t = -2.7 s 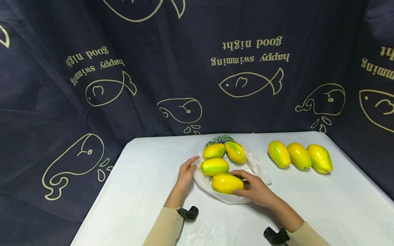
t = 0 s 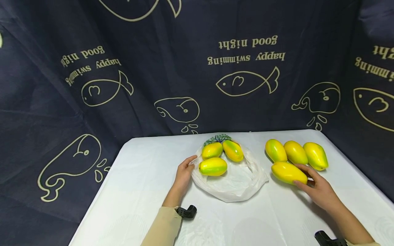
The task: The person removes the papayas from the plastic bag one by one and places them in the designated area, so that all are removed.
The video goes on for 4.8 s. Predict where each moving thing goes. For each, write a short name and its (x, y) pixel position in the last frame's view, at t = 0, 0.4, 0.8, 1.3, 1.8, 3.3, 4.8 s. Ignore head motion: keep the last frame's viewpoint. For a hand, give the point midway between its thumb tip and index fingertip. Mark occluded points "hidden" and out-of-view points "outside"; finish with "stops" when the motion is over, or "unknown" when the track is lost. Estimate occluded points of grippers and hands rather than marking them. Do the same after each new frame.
yellow papaya: (289, 173) (299, 173) (301, 173) stops
right hand: (297, 174) (306, 174) (309, 173) (310, 173) (311, 172) (266, 163) (254, 162)

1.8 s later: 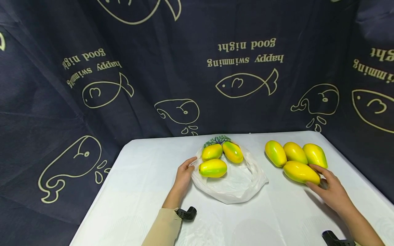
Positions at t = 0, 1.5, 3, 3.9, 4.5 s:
left hand: (195, 162) (196, 162) (196, 163) (203, 154) (214, 165)
right hand: (310, 173) (265, 164) (254, 163) stops

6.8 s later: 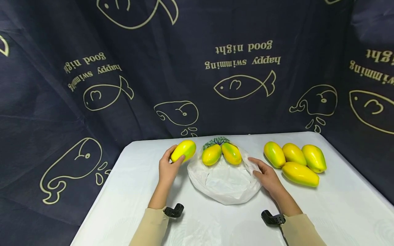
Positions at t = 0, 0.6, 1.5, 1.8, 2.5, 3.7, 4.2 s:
yellow papaya with green stripe: (183, 152) (165, 155) (162, 161) (162, 160) (160, 161) stops
left hand: (180, 151) (162, 155) (159, 162) (159, 161) (157, 161) (196, 145) (207, 149)

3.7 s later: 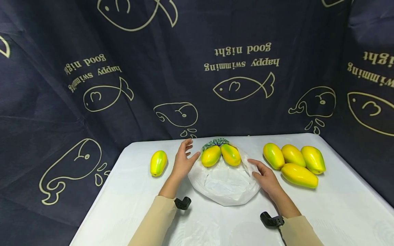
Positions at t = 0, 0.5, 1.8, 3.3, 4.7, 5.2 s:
yellow-green papaya: (211, 156) (211, 156) (211, 157) (192, 148) (180, 159) (180, 159)
left hand: (195, 146) (206, 150) (210, 156) (189, 151) (177, 160) (177, 160)

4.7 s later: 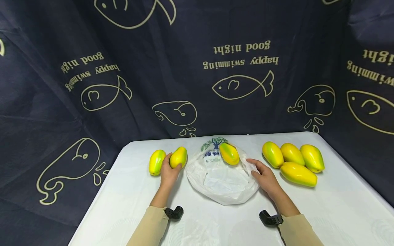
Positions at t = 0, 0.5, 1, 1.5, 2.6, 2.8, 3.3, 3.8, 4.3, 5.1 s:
left hand: (176, 160) (176, 159) (178, 157) (181, 149) (215, 145) (220, 147) (231, 151) stops

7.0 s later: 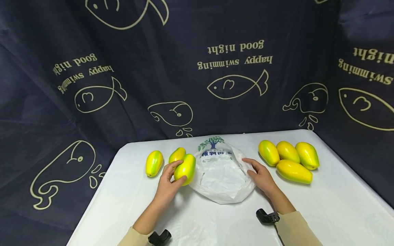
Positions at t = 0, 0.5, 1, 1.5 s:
yellow-green papaya: (185, 169) (172, 179) (169, 180) (170, 181)
left hand: (185, 170) (171, 178) (167, 180) (166, 179)

